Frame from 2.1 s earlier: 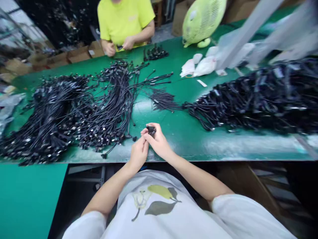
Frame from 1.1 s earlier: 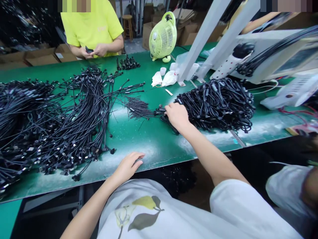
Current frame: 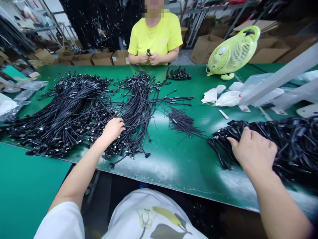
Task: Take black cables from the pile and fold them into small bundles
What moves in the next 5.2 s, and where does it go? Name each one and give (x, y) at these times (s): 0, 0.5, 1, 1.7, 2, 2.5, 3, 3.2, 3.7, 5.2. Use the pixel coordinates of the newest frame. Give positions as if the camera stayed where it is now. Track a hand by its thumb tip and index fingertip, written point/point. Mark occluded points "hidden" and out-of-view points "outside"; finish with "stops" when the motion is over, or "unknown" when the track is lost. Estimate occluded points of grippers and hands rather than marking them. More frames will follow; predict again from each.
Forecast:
black cable: hidden (139, 110) (114, 85) (84, 111) (116, 135) (139, 137) (150, 166) (147, 161) (146, 165) hidden
left hand: (124, 125)/(124, 125) (125, 127)/(129, 125) (86, 134)/(90, 141) (4, 184)/(15, 187) (86, 162)/(91, 157) (103, 153)/(111, 152) (150, 173)/(150, 176) (142, 165)/(145, 168) (147, 171)/(149, 175) (163, 181)/(160, 189)
right hand: (231, 138)/(251, 119) (142, 103)/(140, 102) unknown

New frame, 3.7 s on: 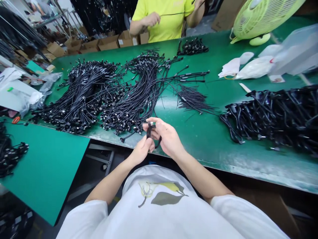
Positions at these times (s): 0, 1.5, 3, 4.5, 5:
black cable: (152, 133) hidden (154, 142) (155, 130) (167, 139)
left hand: (152, 137)/(155, 143) (168, 150)/(166, 157) (160, 147)/(157, 149) (159, 127)/(158, 133) (167, 134)/(163, 139)
right hand: (154, 122)/(152, 126) (168, 152)/(169, 153) (160, 148)/(159, 146) (162, 133)/(164, 135) (166, 137)/(167, 138)

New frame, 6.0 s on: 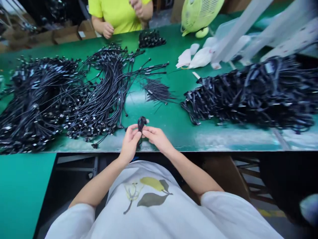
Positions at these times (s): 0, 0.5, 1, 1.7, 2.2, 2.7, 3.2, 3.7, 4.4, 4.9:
black cable: (141, 125) (180, 114) (193, 100) hidden hidden hidden hidden hidden hidden hidden
black cable: hidden hidden hidden (108, 96) (66, 87) (60, 91) (102, 132) (102, 142) (115, 132) (122, 138)
left hand: (141, 130)/(138, 125) (152, 141)/(154, 138) (116, 131)/(118, 125) (106, 106)/(108, 107) (26, 111)/(44, 111) (22, 155)/(32, 156) (96, 144)/(106, 144) (87, 132)/(95, 131) (110, 136)/(116, 142) (124, 145)/(132, 145)
right hand: (143, 130)/(141, 135) (174, 112)/(170, 114) (182, 105)/(186, 95) (110, 91)/(110, 93) (114, 73)/(116, 77) (89, 44)/(102, 57) (107, 124)/(114, 119) (118, 144)/(122, 146) (110, 126)/(111, 129) (115, 124)/(118, 124)

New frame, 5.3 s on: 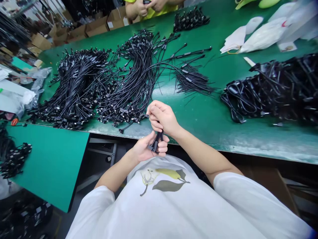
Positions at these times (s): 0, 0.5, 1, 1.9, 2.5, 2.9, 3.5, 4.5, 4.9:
black cable: (158, 139) (150, 127) (148, 126) (166, 125) (166, 132) (170, 137) (169, 126) (155, 112) (136, 120)
left hand: (159, 132)/(166, 140) (149, 117)/(151, 121) (145, 112)/(149, 116) (164, 122)/(172, 127) (168, 131)/(164, 138) (169, 138)/(166, 142) (166, 126)/(164, 135) (156, 115)/(159, 114) (136, 123)/(140, 121)
right hand: (151, 106)/(150, 113) (154, 120)/(152, 111) (149, 125)/(148, 125) (171, 104)/(169, 110) (167, 136)/(170, 133) (174, 136)/(175, 138) (184, 112)/(180, 113) (164, 119)/(164, 122) (144, 148)/(147, 148)

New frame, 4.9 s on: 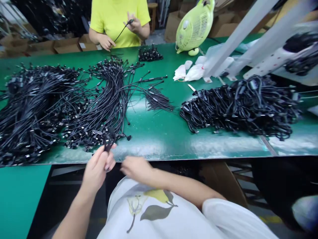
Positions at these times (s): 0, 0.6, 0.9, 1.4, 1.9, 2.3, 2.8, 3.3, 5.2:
black cable: (108, 145) (114, 154) (115, 147) (131, 143) (125, 148) (125, 153) (125, 140) (124, 141) (253, 90)
black twist tie: hidden (134, 110) (136, 114) (133, 149) hidden hidden hidden hidden hidden
left hand: (107, 149)/(112, 145) (114, 157)/(119, 157) (113, 150)/(120, 152) (129, 147)/(134, 143) (132, 145)/(130, 150) (132, 151)/(128, 153) (125, 145)/(126, 145) (124, 143)/(126, 144) (154, 139)/(163, 139)
right hand: (121, 171)/(124, 171) (136, 111)/(139, 111) (138, 114)/(138, 115) (134, 150)/(133, 151) (132, 152)/(126, 150) (129, 154)/(132, 152) (125, 136)/(127, 137) unknown

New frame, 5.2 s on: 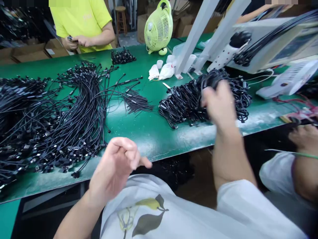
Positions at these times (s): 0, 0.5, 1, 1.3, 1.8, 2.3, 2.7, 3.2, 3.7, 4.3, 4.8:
black cable: hidden hidden hidden (66, 105) (50, 107) (17, 118) (46, 150) (70, 176) (70, 140) (81, 159) (101, 162)

